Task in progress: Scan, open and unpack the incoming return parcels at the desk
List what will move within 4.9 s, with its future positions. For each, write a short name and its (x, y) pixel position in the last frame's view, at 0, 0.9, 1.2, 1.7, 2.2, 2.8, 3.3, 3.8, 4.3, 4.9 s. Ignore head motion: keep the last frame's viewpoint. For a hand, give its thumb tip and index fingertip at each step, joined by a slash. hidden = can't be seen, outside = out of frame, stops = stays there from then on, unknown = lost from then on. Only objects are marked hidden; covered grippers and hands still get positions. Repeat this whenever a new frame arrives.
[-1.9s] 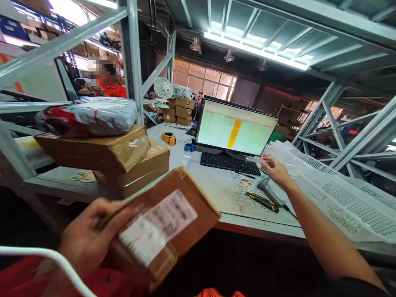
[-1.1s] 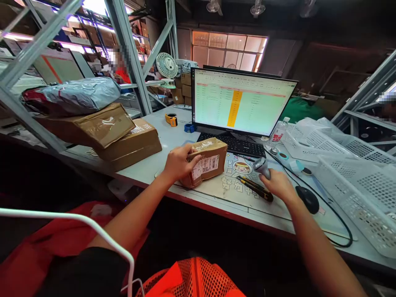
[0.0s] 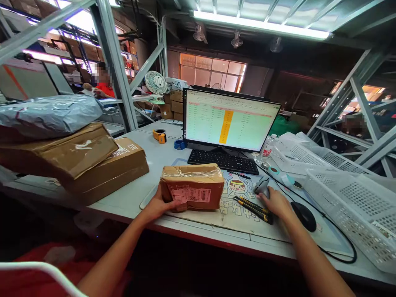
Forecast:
small brown cardboard box with shipping label: (192, 187) (192, 186) (193, 186) (194, 187) (194, 190) (195, 195) (194, 197) (197, 190) (193, 183) (186, 180)
gray handheld barcode scanner: (265, 189) (270, 197) stops
yellow and black utility knife: (254, 210) (254, 210) (254, 210) (248, 207) (247, 199) (243, 190) (244, 195) (246, 203) (249, 203) (234, 206)
right hand: (261, 191)/(268, 186) (239, 167)/(241, 166) (233, 166)/(237, 164) (238, 205)/(235, 196) (237, 183)/(232, 184) (234, 188)/(228, 174) (236, 193)/(229, 183) (238, 204)/(234, 191) (232, 186)/(230, 176) (214, 183)/(208, 169)

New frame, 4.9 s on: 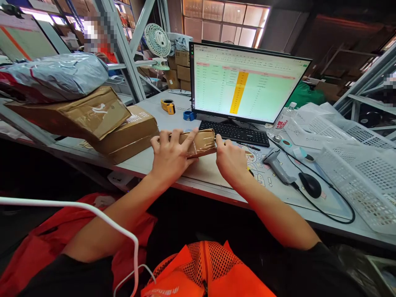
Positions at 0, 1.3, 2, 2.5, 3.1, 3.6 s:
small brown cardboard box with shipping label: (197, 145) (194, 153) (206, 159) (206, 161) (202, 159) (206, 164)
yellow and black utility knife: (243, 167) (255, 154) (249, 163) hidden hidden hidden
left hand: (194, 156)/(195, 128) (182, 160)/(173, 129) (187, 164)/(180, 142) (199, 165)/(195, 141) (195, 168)/(201, 167) (205, 165)/(208, 156)
right hand: (223, 149)/(218, 136) (223, 153)/(209, 144) (246, 166)/(243, 159) (212, 149)/(209, 144) (214, 135)/(226, 144) (214, 135)/(223, 144)

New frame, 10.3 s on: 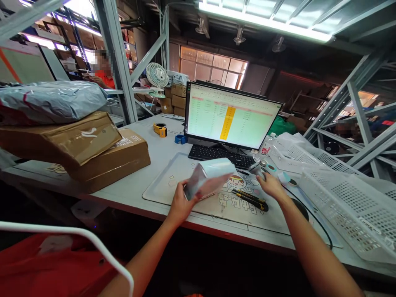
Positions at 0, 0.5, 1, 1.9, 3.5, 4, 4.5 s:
gray handheld barcode scanner: (260, 170) (265, 179) (267, 187) stops
gray and red plastic mailer bag: (49, 101) (49, 101) (49, 101) (49, 101) (49, 101) (68, 101) (103, 84)
right hand: (257, 176)/(260, 176) (257, 171)/(263, 168) (232, 166)/(236, 163) (210, 183)/(216, 165) (262, 210)/(260, 210) (265, 208)/(261, 211) (264, 206)/(259, 211)

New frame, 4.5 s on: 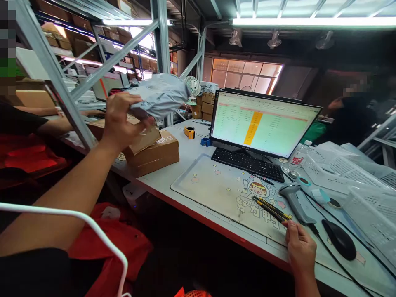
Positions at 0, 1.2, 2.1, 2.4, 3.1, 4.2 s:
gray handheld barcode scanner: (296, 204) (295, 177) (292, 195) (289, 194) (297, 203) (297, 203)
gray and red plastic mailer bag: (155, 96) (230, 194) (225, 194) (224, 192) (220, 191) (205, 171)
left hand: (159, 123)/(142, 105) (232, 213)/(235, 207) (212, 210)/(218, 188) (214, 205)/(217, 187) (214, 202)/(216, 186) (185, 174)/(188, 172)
right hand: (289, 220)/(283, 225) (288, 186)/(297, 193) (288, 200)/(296, 198) (287, 182)/(294, 180) (256, 172)/(265, 167) (269, 206)/(265, 198)

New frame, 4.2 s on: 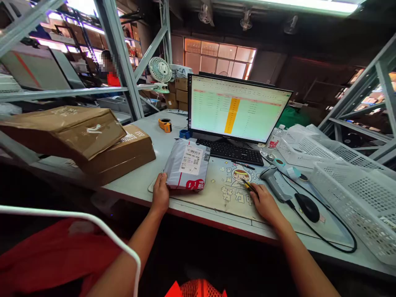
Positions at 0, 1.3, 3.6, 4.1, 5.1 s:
yellow and black utility knife: (252, 190) (197, 169) (241, 146) (239, 149) hidden
gray and red plastic mailer bag: (187, 166) (200, 183) (206, 186) (203, 183) (203, 187)
left hand: (163, 173)/(167, 171) (189, 197)/(186, 188) (186, 196)/(183, 190) (178, 192)/(180, 192) (175, 198)/(179, 199)
right hand: (252, 192)/(248, 185) (205, 169)/(196, 160) (231, 154)/(227, 145) (231, 154)/(227, 144) unknown

